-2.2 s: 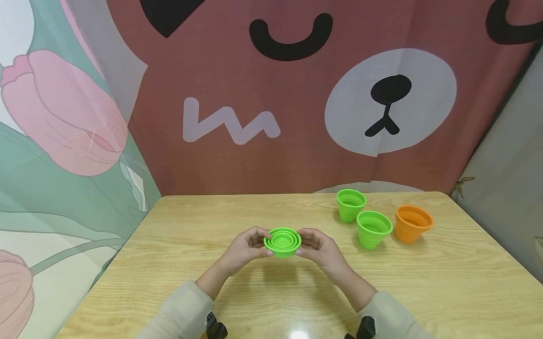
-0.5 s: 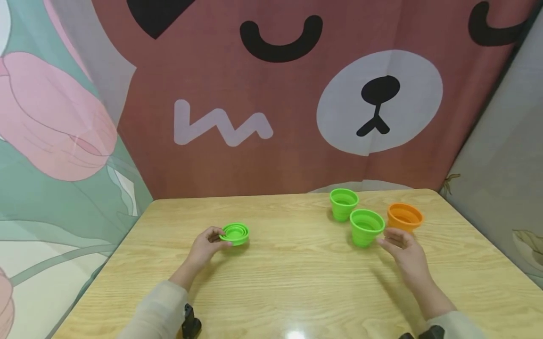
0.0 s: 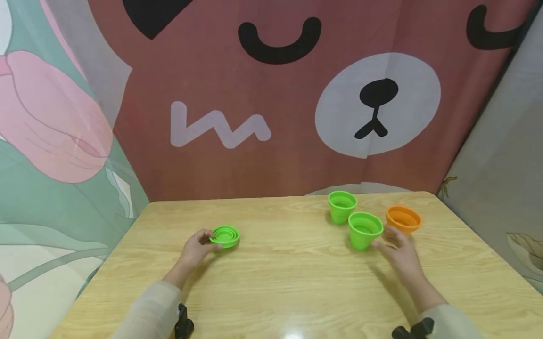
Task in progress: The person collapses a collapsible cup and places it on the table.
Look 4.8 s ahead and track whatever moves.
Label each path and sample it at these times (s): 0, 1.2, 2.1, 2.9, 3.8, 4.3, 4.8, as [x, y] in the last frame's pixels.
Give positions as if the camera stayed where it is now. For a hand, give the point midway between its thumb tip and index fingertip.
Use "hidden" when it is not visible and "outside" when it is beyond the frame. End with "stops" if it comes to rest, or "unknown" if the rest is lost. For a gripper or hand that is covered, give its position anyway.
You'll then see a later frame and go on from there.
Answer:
green collapsible cup: [365, 230] [347, 237] [308, 250] [289, 267] [289, 275] [288, 272] [288, 263]
left hand: [221, 241] [216, 238] [259, 235] [283, 253] [278, 263] stops
right hand: [383, 233] [360, 234] [325, 243] [304, 251] [305, 266] stops

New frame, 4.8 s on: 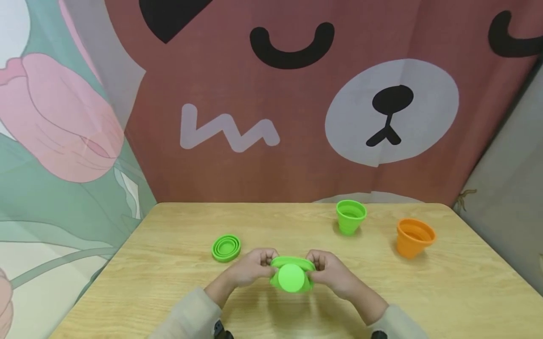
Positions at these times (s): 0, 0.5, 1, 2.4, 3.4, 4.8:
green collapsible cup: [292, 274] [287, 257] [285, 258] [289, 253] [289, 252] [293, 262]
left hand: [279, 273] [278, 255] [275, 245] [275, 244] [275, 245] [288, 249]
right hand: [308, 276] [302, 255] [299, 252] [301, 254] [305, 248] [307, 250]

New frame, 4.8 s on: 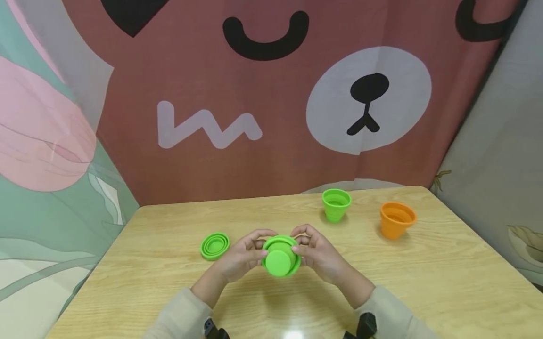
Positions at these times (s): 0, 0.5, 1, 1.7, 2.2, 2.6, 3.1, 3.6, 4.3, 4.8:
left hand: [275, 244] [282, 249] [283, 256] [278, 251] [276, 254] [271, 250] [272, 245] [275, 241] [268, 248] [270, 246]
right hand: [294, 243] [297, 251] [296, 257] [296, 249] [295, 255] [290, 249] [287, 251] [295, 252] [291, 259] [292, 255]

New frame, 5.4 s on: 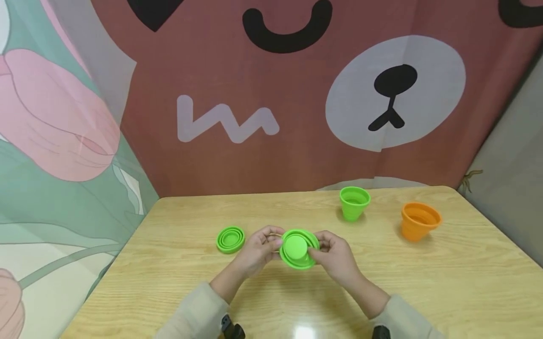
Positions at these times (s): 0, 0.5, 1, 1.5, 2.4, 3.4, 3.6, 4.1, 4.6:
green collapsible cup: [300, 249] [300, 247] [298, 250] [300, 251] [297, 248] [288, 245] [283, 239] [274, 235] [272, 232]
left hand: [287, 239] [289, 237] [288, 240] [291, 248] [295, 247] [293, 244] [285, 238] [277, 234] [273, 229]
right hand: [311, 247] [311, 243] [312, 250] [313, 253] [311, 244] [314, 238] [327, 235] [362, 220] [372, 205]

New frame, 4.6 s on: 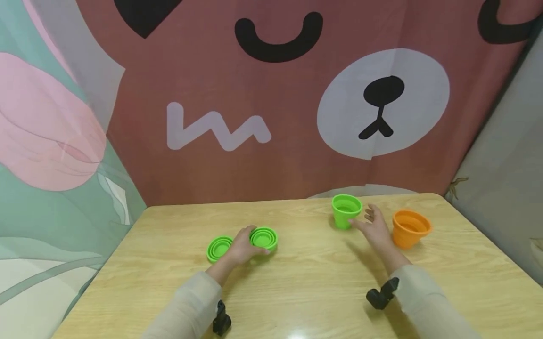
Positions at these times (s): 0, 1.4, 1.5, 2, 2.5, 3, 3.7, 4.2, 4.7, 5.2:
green collapsible cup: [345, 211] [345, 214] [344, 218] [339, 228] [327, 236] [315, 249] [306, 272] [302, 279] [300, 284] [304, 291]
left hand: [265, 238] [263, 236] [262, 235] [260, 233] [270, 233] [285, 238] [291, 254] [286, 259] [284, 262] [288, 270]
right hand: [364, 211] [352, 209] [352, 210] [346, 218] [335, 226] [321, 237] [311, 251] [311, 255] [311, 269] [317, 274]

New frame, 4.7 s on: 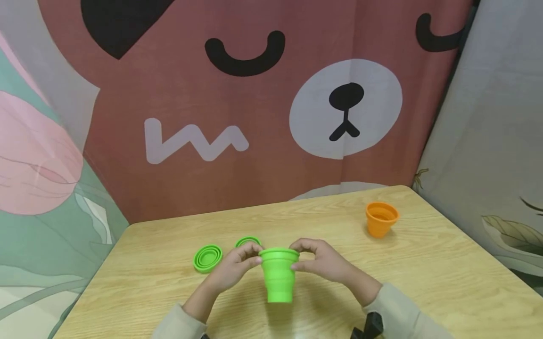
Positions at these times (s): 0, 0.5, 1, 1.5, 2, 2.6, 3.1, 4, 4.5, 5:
green collapsible cup: [279, 273] [282, 279] [280, 275] [279, 276] [278, 273] [278, 259] [274, 254] [273, 268] stops

